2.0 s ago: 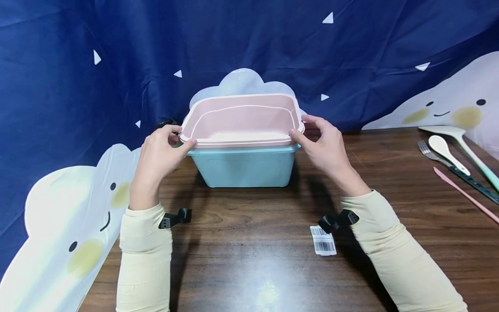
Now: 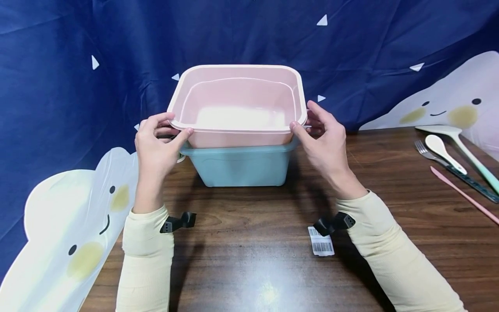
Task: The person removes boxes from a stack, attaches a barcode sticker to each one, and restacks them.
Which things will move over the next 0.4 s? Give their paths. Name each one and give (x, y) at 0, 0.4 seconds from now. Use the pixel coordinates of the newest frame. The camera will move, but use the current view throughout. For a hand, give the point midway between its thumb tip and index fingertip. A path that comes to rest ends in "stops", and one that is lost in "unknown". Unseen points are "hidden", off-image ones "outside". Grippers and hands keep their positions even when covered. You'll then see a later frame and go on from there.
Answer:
pink plastic tub: (239, 106) (241, 91)
left hand: (189, 123) (184, 113)
right hand: (306, 113) (322, 101)

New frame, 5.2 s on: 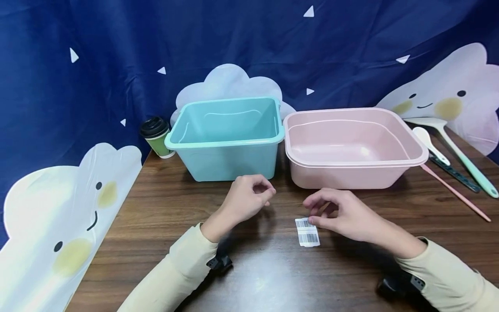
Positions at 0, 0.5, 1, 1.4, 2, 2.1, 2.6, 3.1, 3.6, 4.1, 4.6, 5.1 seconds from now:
white barcode sticker sheet: (307, 232) (308, 231) (307, 231) (307, 227) (301, 218) (301, 218) (305, 216) (302, 219) stops
small barcode sticker: (305, 223) (305, 223) (306, 221) (306, 220) (303, 214) (303, 214) (307, 213) (309, 215) (302, 209) (299, 209) (301, 208) (302, 206)
left hand: (280, 192) (286, 202) (290, 208) (294, 213) (300, 211) (301, 211) (305, 212) (305, 214) (301, 210) stops
right hand: (312, 213) (311, 223) (311, 222) (311, 218) (306, 214) (306, 215) (308, 213) (309, 214) (306, 213) (306, 208) (307, 208) (310, 204)

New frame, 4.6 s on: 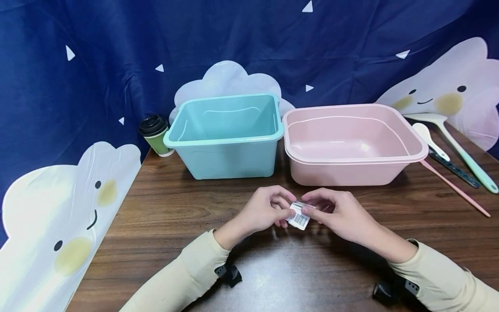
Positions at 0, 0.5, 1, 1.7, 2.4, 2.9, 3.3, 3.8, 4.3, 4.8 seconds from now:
white barcode sticker sheet: (299, 217) (300, 216) (302, 217) (303, 224) (304, 224) (305, 226) (306, 225) (305, 226) (302, 239) (304, 246)
small barcode sticker: (301, 205) (302, 203) (303, 204) (308, 213) (307, 207) (313, 205) (314, 202) (315, 201) (314, 199) (311, 200)
left hand: (300, 208) (301, 208) (302, 210) (303, 215) (303, 216) (304, 218) (304, 218) (304, 219) (305, 225) (306, 215)
right hand: (307, 205) (310, 201) (311, 199) (315, 199) (312, 205) (314, 202) (317, 197) stops

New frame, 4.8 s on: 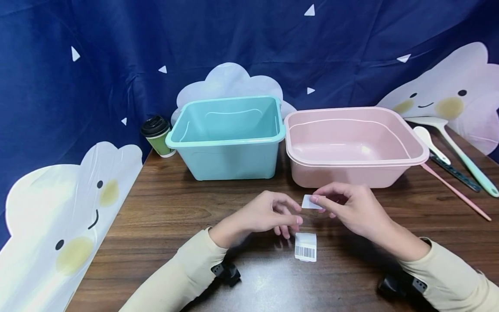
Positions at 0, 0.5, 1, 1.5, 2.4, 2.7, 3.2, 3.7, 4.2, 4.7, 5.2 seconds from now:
small barcode sticker: (312, 202) (308, 210) (304, 213) (300, 215) (255, 176) (235, 170) (226, 166) stops
left hand: (307, 217) (308, 209) (306, 211) (304, 211) (254, 181) (236, 175) (230, 170) stops
right hand: (318, 198) (314, 205) (313, 208) (311, 213) (304, 214) (289, 206) (251, 171) (241, 157) stops

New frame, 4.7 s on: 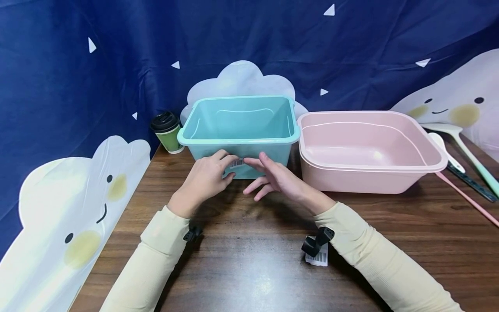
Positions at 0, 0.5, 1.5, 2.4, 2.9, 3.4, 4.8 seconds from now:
left hand: (242, 167) (241, 168) (241, 167) (243, 167) (244, 169) (243, 172) (243, 179)
right hand: (256, 156) (255, 157) (253, 159) (256, 156) (257, 157) (260, 157) (314, 215)

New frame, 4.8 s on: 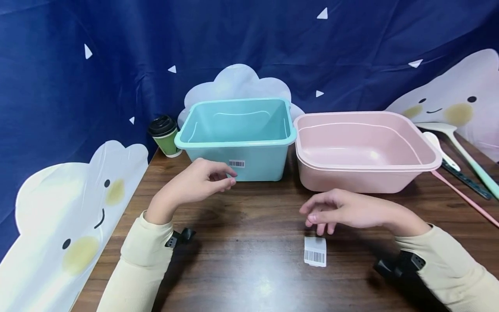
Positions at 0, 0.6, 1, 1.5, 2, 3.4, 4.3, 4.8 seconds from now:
white barcode sticker sheet: (315, 251) (316, 257) (316, 257) (315, 260) (315, 253) (303, 228) (301, 222) (303, 216)
left hand: (241, 181) (235, 174) (235, 176) (233, 179) (234, 180) (290, 211) (297, 216) (298, 211)
right hand: (312, 215) (319, 245) (320, 252) (318, 252) (318, 246) (305, 221) (305, 221) (309, 218)

